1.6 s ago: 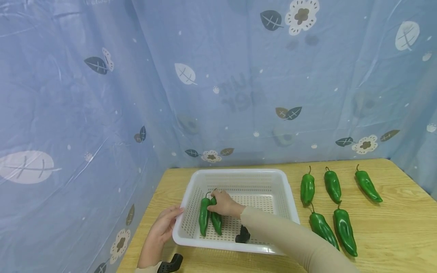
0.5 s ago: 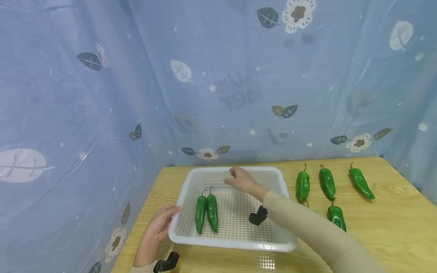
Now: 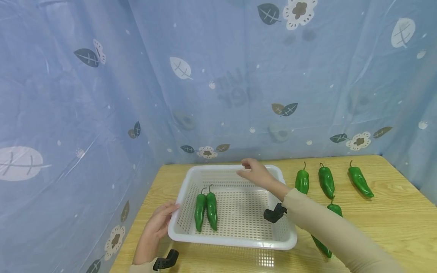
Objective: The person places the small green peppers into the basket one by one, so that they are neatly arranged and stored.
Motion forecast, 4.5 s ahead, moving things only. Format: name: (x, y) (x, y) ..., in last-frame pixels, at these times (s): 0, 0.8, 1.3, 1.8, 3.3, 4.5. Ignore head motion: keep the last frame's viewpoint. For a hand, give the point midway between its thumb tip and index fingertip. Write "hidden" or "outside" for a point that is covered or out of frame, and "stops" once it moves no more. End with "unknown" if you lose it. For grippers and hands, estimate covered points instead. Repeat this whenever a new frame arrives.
green pepper: (335, 211) (335, 211) (335, 211) (335, 211) (334, 222) (338, 214)
right hand: (241, 166) (283, 161) (320, 174) (337, 193) (331, 209) (337, 202)

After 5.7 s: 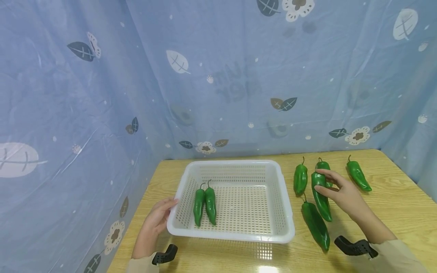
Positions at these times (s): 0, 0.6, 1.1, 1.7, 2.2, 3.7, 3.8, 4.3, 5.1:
green pepper: (321, 196) (306, 186) (291, 181) (273, 178) (262, 178) (230, 183) (230, 184) (225, 189) (222, 200)
right hand: (320, 177) (304, 169) (288, 163) (270, 162) (259, 163) (224, 171) (223, 172) (218, 178) (215, 191)

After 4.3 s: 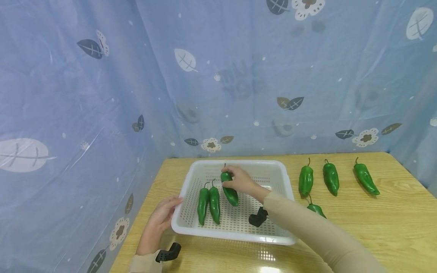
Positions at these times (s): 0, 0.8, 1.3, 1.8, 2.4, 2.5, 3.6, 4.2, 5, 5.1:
green pepper: (229, 189) (227, 199) (226, 202) stops
right hand: (222, 177) (219, 191) (219, 192) (219, 193) (219, 193) (220, 192) (224, 172) (241, 159) (272, 153) (276, 154)

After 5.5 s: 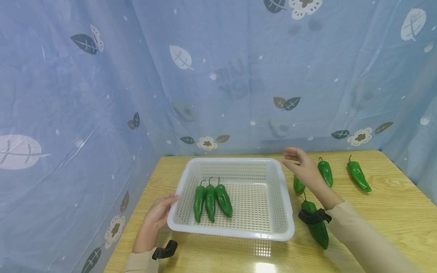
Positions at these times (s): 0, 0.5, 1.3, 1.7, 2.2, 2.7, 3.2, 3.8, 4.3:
right hand: (286, 155) (302, 165) (313, 186) (313, 196) (310, 201) (306, 203) (304, 205) (305, 204) (308, 198)

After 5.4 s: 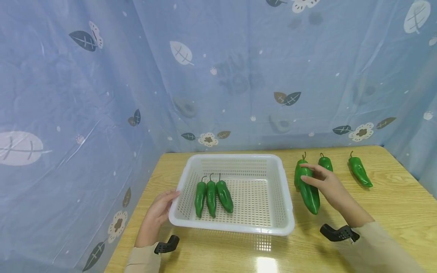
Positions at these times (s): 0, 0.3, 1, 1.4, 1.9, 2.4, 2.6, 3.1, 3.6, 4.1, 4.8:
green pepper: (309, 190) (298, 182) (262, 169) (246, 173) (238, 179) (234, 188) (234, 189) (234, 194) stops
right hand: (304, 171) (294, 162) (257, 154) (241, 159) (232, 166) (227, 174) (227, 177) (228, 183) (226, 184) (226, 181) (236, 159)

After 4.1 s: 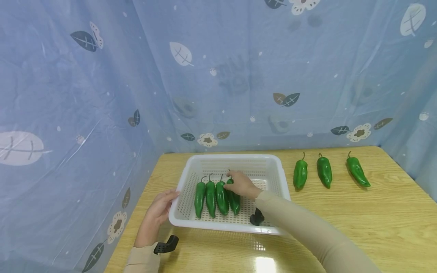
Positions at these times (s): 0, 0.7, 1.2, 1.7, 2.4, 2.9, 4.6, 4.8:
right hand: (226, 181) (236, 159) (257, 149) (289, 148) (331, 148) unknown

